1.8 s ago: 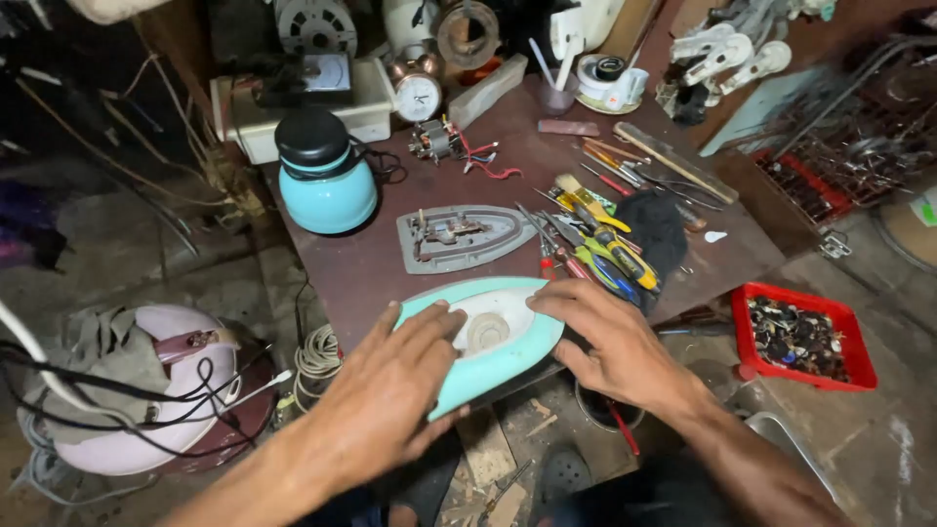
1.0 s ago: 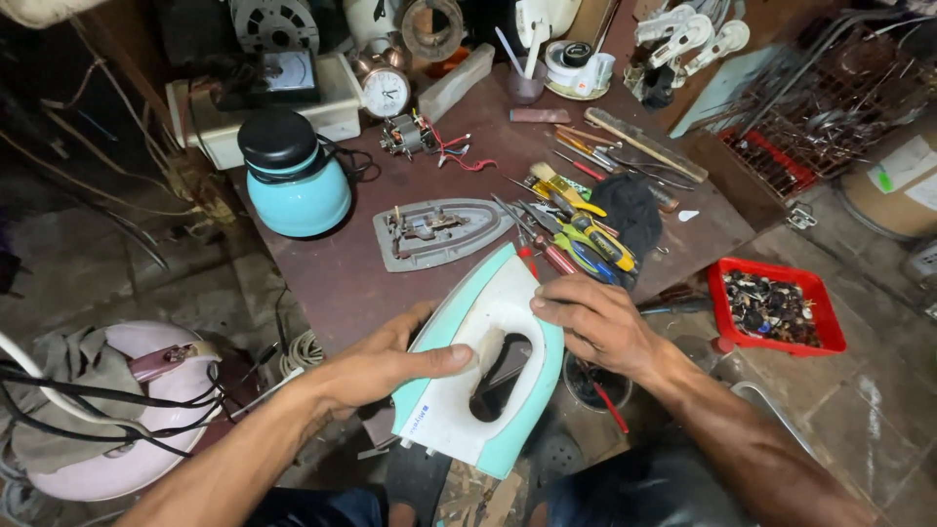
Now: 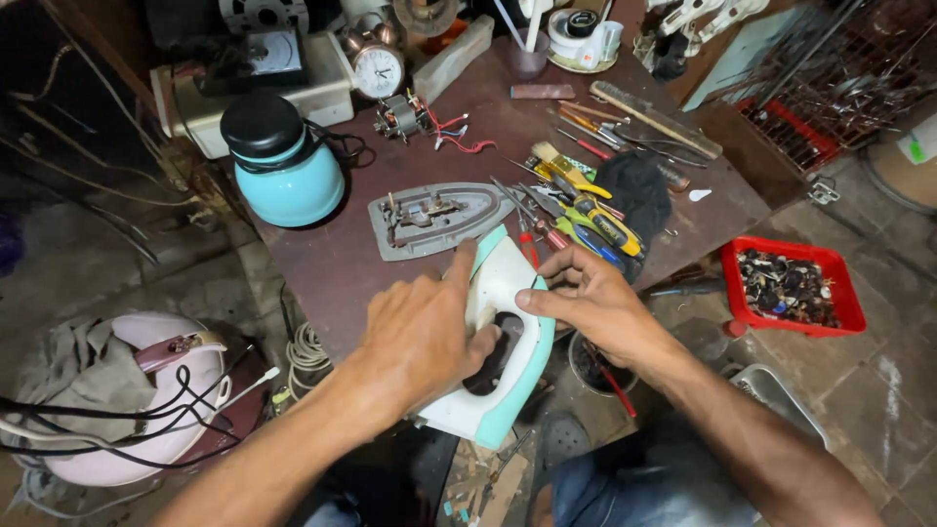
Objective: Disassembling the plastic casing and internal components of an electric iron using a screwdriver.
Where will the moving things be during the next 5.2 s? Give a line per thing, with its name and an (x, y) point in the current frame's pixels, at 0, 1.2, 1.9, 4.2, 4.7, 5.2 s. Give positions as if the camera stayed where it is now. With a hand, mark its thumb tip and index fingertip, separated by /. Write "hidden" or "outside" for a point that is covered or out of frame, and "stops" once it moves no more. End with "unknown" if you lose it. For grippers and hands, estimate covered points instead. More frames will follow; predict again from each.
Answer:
white and mint iron body: (490, 340) (489, 363) (504, 387) (400, 343) (438, 388) (440, 337)
mint iron handle cover: (524, 373) (546, 374) (558, 395) hidden hidden hidden
left hand: (490, 336)/(463, 246) (496, 356)/(489, 255) (511, 398)/(492, 264) (397, 258)/(448, 217) (458, 270)/(488, 250) (449, 353)/(433, 266)
right hand: (526, 296)/(540, 273) (533, 346)/(522, 301) (558, 380)/(550, 346) (778, 405)/(779, 417) (439, 341)/(412, 353) (497, 262)/(495, 217)

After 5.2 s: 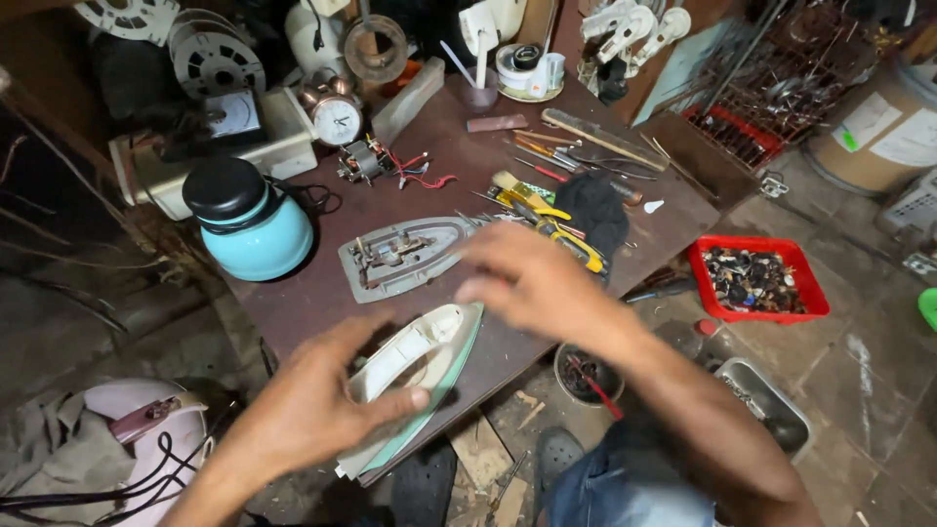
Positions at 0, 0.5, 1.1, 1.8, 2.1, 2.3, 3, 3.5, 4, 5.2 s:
white and mint iron body: (414, 381) (414, 375) (416, 378) (415, 376) (413, 380) (415, 376) (414, 347) stops
red screwdriver with yellow band: (496, 279) (496, 279) (563, 204) (577, 203) stops
long red-handled screwdriver: (527, 269) (527, 269) (527, 269) (527, 257) (517, 249) (563, 229) (572, 269) (550, 275) (495, 287) (449, 261)
left hand: (423, 396)/(402, 310) (417, 378)/(395, 365) (416, 377)/(404, 353) (415, 378)/(398, 347) (413, 377)/(394, 358) (406, 376)/(383, 363) (425, 389)/(419, 340) (418, 387)/(417, 339) (410, 378)/(406, 332) (411, 362)/(405, 322)
right hand: (462, 300)/(456, 257) (526, 274)/(535, 265) (559, 215)/(562, 211) (518, 267)/(548, 249) (524, 266)/(541, 261) (540, 236)/(546, 227) (541, 303)/(565, 257) (519, 302)/(542, 268) (476, 328)/(498, 240) (453, 232)/(430, 255)

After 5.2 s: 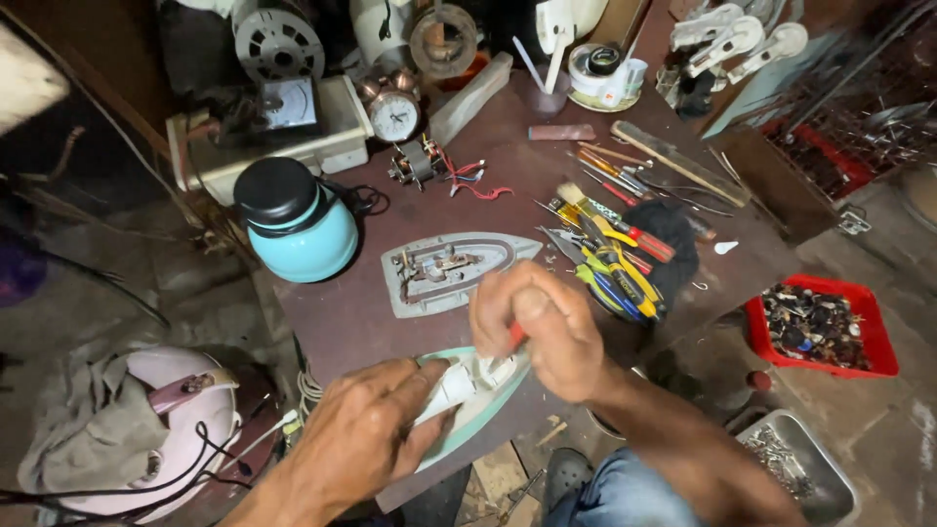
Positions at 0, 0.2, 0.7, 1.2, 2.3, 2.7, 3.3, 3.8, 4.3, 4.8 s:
white and mint iron body: (451, 401) (449, 404) (441, 414) (440, 426) (442, 427) (447, 411) (446, 387) stops
long red-handled screwdriver: (514, 337) (528, 359) (516, 361) (511, 365) (507, 375) (507, 358) (512, 328) (514, 321) (514, 332) (528, 327)
left hand: (449, 411)/(446, 364) (447, 415)/(446, 368) (451, 416)/(447, 367) (425, 405)/(433, 378) (438, 406)/(435, 390) (441, 405)/(437, 372) (441, 401)/(446, 359) stops
right hand: (524, 308)/(491, 320) (536, 313)/(509, 328) (538, 327)/(509, 354) (539, 365)/(503, 325) (506, 371)/(485, 337) (535, 364)/(507, 326) (533, 361)/(522, 306) (546, 330)/(516, 293) (485, 361)/(482, 357) (507, 357)/(493, 346)

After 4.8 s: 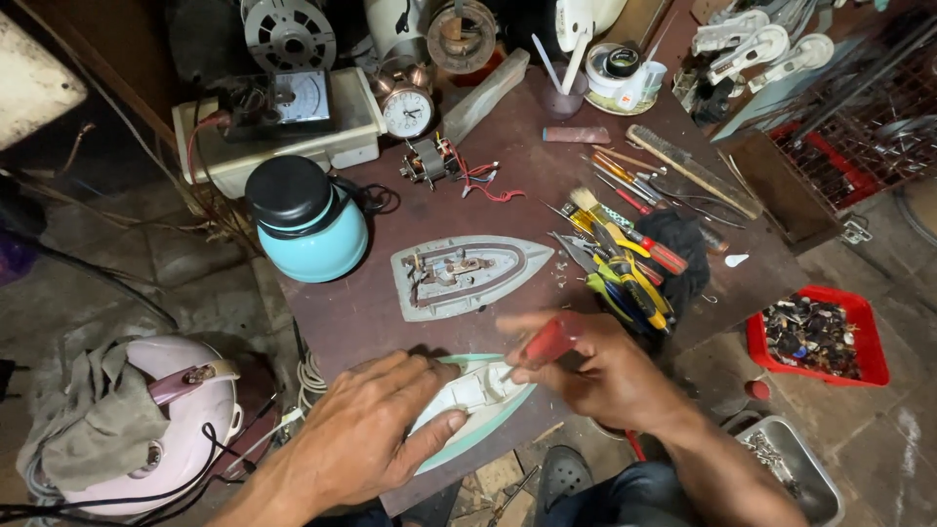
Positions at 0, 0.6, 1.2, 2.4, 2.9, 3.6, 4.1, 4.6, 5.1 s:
white and mint iron body: (460, 405) (463, 403) (464, 404) (512, 354) (472, 320) (463, 393) (461, 421) (460, 422) (498, 417)
long red-handled screwdriver: (545, 344) (570, 359) (626, 288) hidden (510, 315) stops
black cloth: (678, 253) (678, 253) (678, 253) (678, 253) (678, 253) (678, 253) (678, 253) (678, 253) (689, 237)
left hand: (458, 415)/(455, 375) (460, 415)/(459, 374) (458, 415)/(458, 372) (507, 435)/(510, 407) (444, 401)/(446, 354) (430, 430)/(432, 403) (456, 459)/(462, 418) (444, 448)/(446, 427) (489, 449)/(466, 371)
right hand: (524, 374)/(510, 363) (513, 397)/(498, 315) (552, 343)/(552, 294) (616, 300)/(551, 284) (609, 261)/(566, 267) (514, 391)/(524, 316) (491, 447)/(465, 381) (486, 442)/(469, 393) (678, 253)/(669, 242)

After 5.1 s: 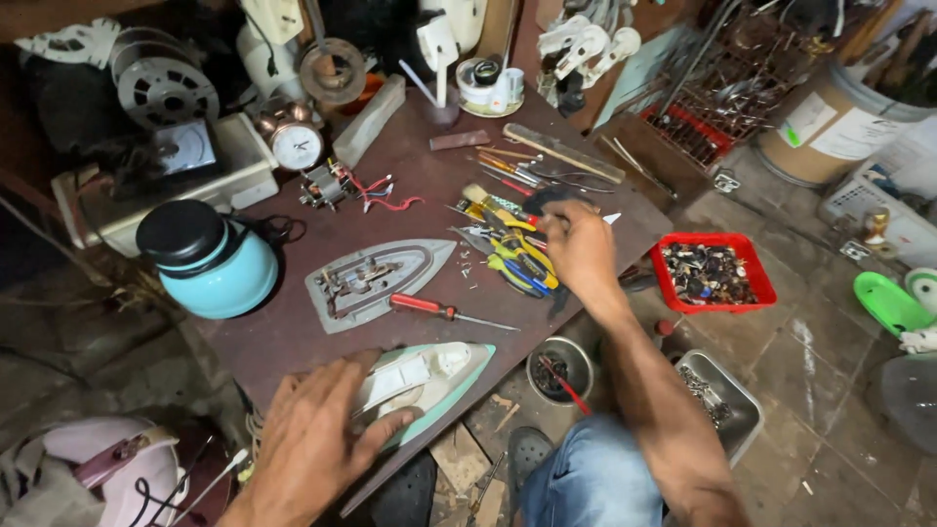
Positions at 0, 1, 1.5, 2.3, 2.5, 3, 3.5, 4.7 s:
red screwdriver with yellow band: (534, 221) (534, 221) (534, 221) (534, 221) (534, 221) (541, 214) (548, 208) (447, 429)
black cloth: (556, 205) (556, 224) (555, 210) (537, 244) stops
yellow and black pliers: (527, 255) (527, 255) (527, 255) (534, 239) (538, 200) (515, 196) (512, 206) (512, 206)
left hand: (410, 417)/(380, 356) (402, 401)/(366, 383) (399, 402)/(361, 391) (396, 401)/(361, 390) (395, 402)/(363, 377) (393, 394)/(361, 394) (384, 444)/(366, 393) (407, 421)/(360, 404)
right hand: (546, 219)/(540, 213) (564, 208)/(560, 195) (549, 171)/(541, 164) (543, 232)/(533, 217) (561, 206)/(555, 193) (532, 215)/(524, 182) (573, 238)/(566, 189) (465, 466)/(454, 426)

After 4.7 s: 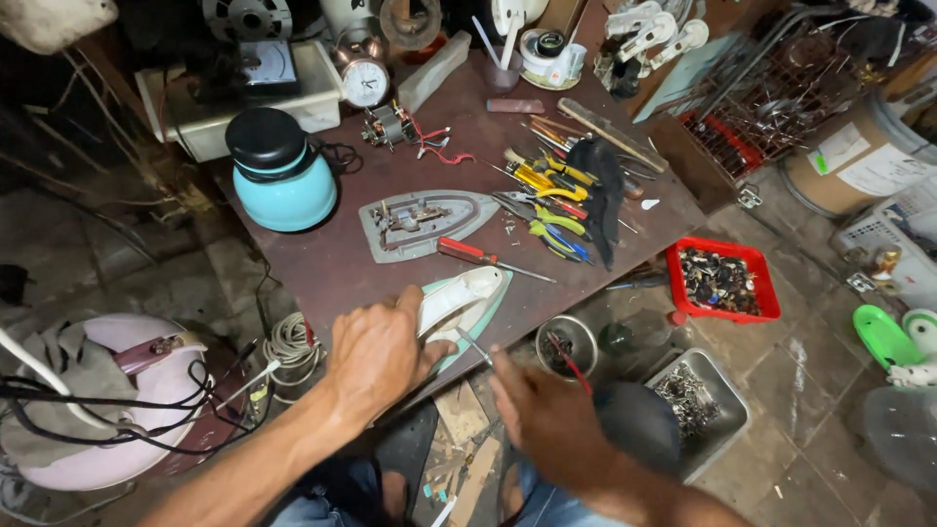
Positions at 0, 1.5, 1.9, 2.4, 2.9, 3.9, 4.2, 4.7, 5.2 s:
red screwdriver with yellow band: (486, 356) hidden (492, 355) (505, 318) (520, 365) (483, 362) (470, 350) (467, 344) (481, 386)
left hand: (452, 342)/(411, 319) (449, 356)/(410, 322) (445, 359)/(408, 324) (462, 345)/(408, 320) (459, 341)/(408, 323) (442, 321)/(400, 321) stops
right hand: (496, 392)/(494, 353) (478, 341)/(495, 347) (484, 370)/(482, 366) (490, 323)/(506, 328) (492, 362)/(498, 363) (467, 373)/(474, 350) (458, 358)/(449, 377) (454, 358)/(461, 370) (466, 347)/(450, 362)

